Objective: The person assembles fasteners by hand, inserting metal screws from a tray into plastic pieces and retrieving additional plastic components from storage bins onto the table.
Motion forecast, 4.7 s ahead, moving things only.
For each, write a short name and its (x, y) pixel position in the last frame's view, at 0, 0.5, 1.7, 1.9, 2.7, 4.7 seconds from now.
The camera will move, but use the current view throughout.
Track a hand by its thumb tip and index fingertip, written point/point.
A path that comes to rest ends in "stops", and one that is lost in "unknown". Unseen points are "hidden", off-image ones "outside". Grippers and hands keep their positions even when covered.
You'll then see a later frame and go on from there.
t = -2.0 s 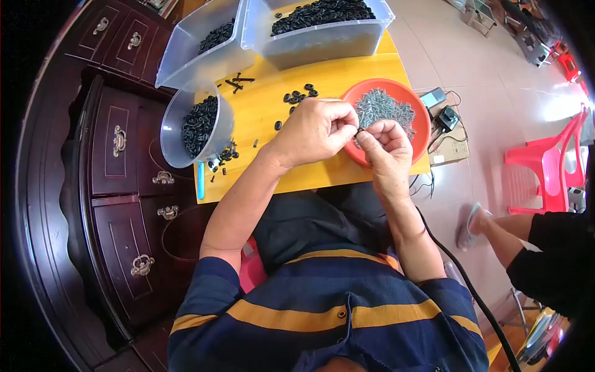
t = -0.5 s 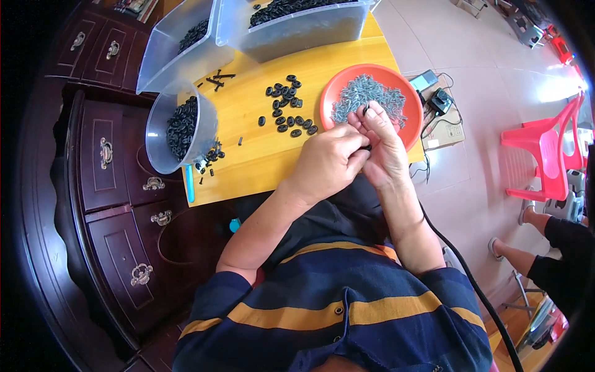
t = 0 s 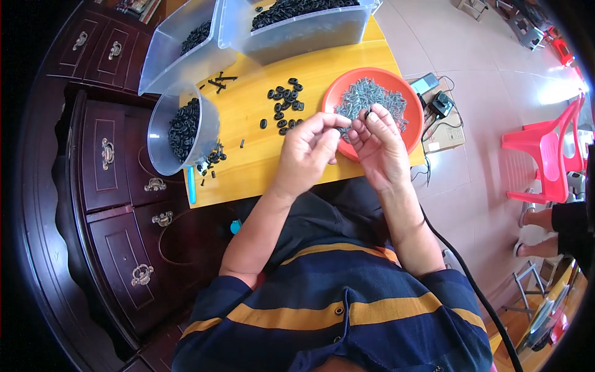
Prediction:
black plastic plunger piece: (367, 114) (346, 128) (337, 134) (339, 133) (355, 127) hidden
black oval plastic shell: (346, 137) (322, 123) (330, 134) (333, 134) (350, 129) hidden
left hand: (338, 135)/(347, 124) (326, 133)/(328, 113) (331, 143)/(342, 127) (334, 142)/(345, 123) (352, 134)/(355, 111) (212, 56)/(211, 40)
right hand: (374, 117)/(374, 107) (349, 130)/(354, 119) (343, 136)/(349, 127) (344, 134)/(351, 127) (362, 122)/(364, 120) (312, 215)/(314, 207)

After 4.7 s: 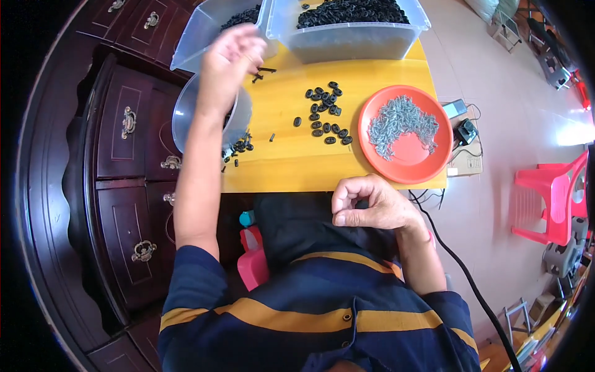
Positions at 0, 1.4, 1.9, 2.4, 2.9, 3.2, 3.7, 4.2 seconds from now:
black plastic plunger piece: hidden (357, 151) (397, 137) (396, 138) (396, 138) (389, 141) (362, 154) (358, 155)
left hand: (259, 46)/(259, 29) (352, 148)/(353, 146) (346, 160)/(349, 150) (339, 158)/(341, 150) (344, 166)/(344, 160) (339, 164)/(336, 161) (337, 154)/(338, 152) (342, 157)/(345, 148)
right hand: (337, 223)/(340, 214) (360, 158)/(363, 149) (401, 139)/(395, 130) (398, 140)/(395, 132) (400, 139)/(397, 131) (393, 142)/(392, 134) (363, 157)/(362, 146) (361, 158)/(358, 149)

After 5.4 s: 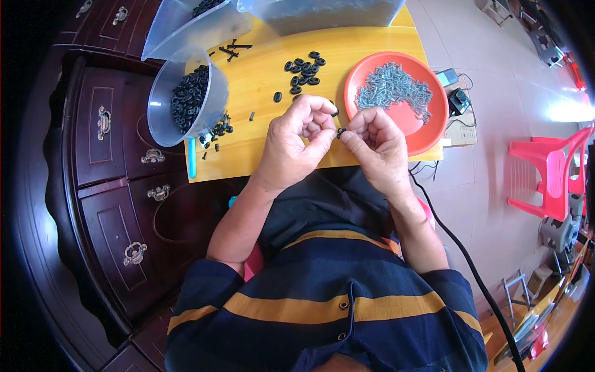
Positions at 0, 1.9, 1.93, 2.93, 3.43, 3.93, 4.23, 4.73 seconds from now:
black plastic plunger piece: (341, 132) (357, 121) (356, 121) (356, 121) (356, 120) (356, 120) (383, 108) (382, 105)
small metal spring: (336, 132) (350, 121) (349, 122) (350, 121) (351, 119) (351, 118) hidden hidden
black oval plastic shell: hidden (324, 114) (325, 114) (319, 116) (316, 116) (327, 115) (376, 143) (376, 154)
left hand: (332, 130)/(331, 111) (323, 120)/(326, 104) (324, 121)/(327, 104) (324, 128)/(326, 117) (318, 119)/(323, 109) (327, 117)/(329, 105) (371, 143)/(370, 135) (373, 159)/(380, 143)
right hand: (344, 135)/(352, 130) (362, 125)/(361, 112) (361, 125)/(360, 112) (361, 124)/(361, 112) (361, 123)/(361, 112) (363, 122)/(362, 111) (388, 111)/(390, 100) (386, 109)/(386, 97)

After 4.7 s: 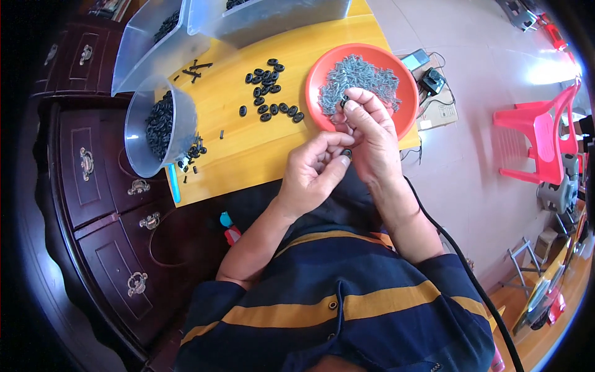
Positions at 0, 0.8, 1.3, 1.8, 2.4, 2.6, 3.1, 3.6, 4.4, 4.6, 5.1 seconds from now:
black plastic plunger piece: (345, 102) (317, 125) (318, 126) (318, 125) (319, 126) (319, 127) (318, 127) (319, 126) (317, 127) (321, 124) (329, 117)
black oval plastic shell: (346, 153) (297, 124) (302, 125) (304, 125) (306, 125) (311, 128) (311, 128) (311, 126) (311, 128) (315, 125) (323, 118)
left hand: (345, 158)/(350, 141) (302, 135)/(298, 113) (305, 136)/(302, 114) (304, 131)/(306, 113) (309, 134)/(311, 113) (312, 137)/(314, 116) (312, 137)/(315, 115) (315, 136)/(314, 114) (314, 140)/(317, 118) (318, 139)/(327, 112) (327, 125)/(327, 103)
right hand: (349, 105)/(348, 93) (322, 126)/(322, 114) (322, 126)/(322, 114) (324, 126)/(323, 114) (324, 127)/(325, 115) (323, 128)/(324, 115) (321, 127)/(324, 116) (323, 128)/(328, 116) (321, 128)/(320, 115) (326, 126)/(320, 121) (343, 111)/(332, 114)

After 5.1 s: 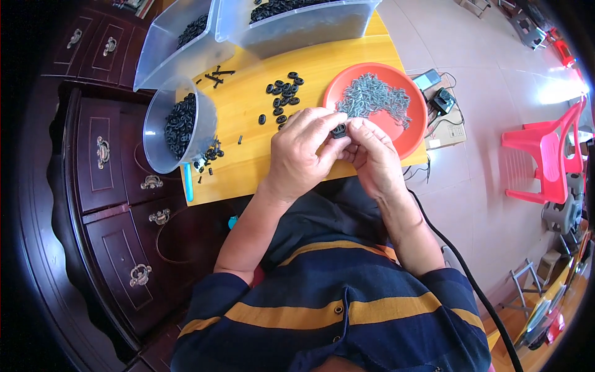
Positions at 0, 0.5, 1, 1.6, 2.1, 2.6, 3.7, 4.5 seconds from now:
black plastic plunger piece: (343, 130) (341, 132) (342, 132) (333, 143) hidden hidden hidden hidden
black oval plastic shell: (337, 131) (334, 133) (337, 132) (328, 146) hidden hidden hidden hidden
left hand: (341, 138)/(342, 117) (339, 139)/(343, 122) (342, 138)/(344, 122) (334, 151)/(336, 134) (201, 60)/(190, 39) (287, 102)/(285, 93) (291, 100)/(287, 98) (312, 150)/(315, 143)
right hand: (356, 125)/(346, 128) (351, 128)/(342, 130) (352, 126)/(343, 132) (342, 137)/(332, 144) (316, 160)/(312, 161) (318, 161)/(312, 163) (313, 164)/(307, 163) (317, 156)/(312, 154)

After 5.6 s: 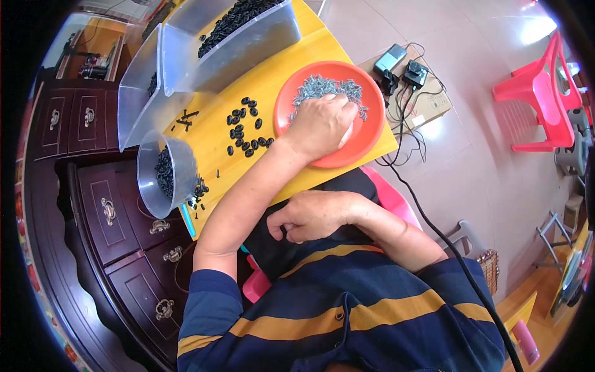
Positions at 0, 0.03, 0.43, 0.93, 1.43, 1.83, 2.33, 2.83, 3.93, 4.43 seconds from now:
left hand: (348, 121)/(346, 117) (347, 121)/(344, 117) (285, 119)/(283, 117) (277, 137)/(279, 123) (282, 144)/(283, 121) (269, 142)/(273, 136) (258, 137)/(262, 135) (272, 138)/(271, 132) (277, 146)/(275, 139) (280, 145)/(277, 138)
right hand: (293, 237)/(283, 237) (293, 237)/(283, 237) (276, 198)/(270, 203) (296, 134)/(290, 147) (298, 135)/(294, 143) (318, 119)/(321, 121) (317, 124)/(316, 114) (301, 133)/(289, 130) (296, 143)/(292, 134) (295, 144)/(292, 137)

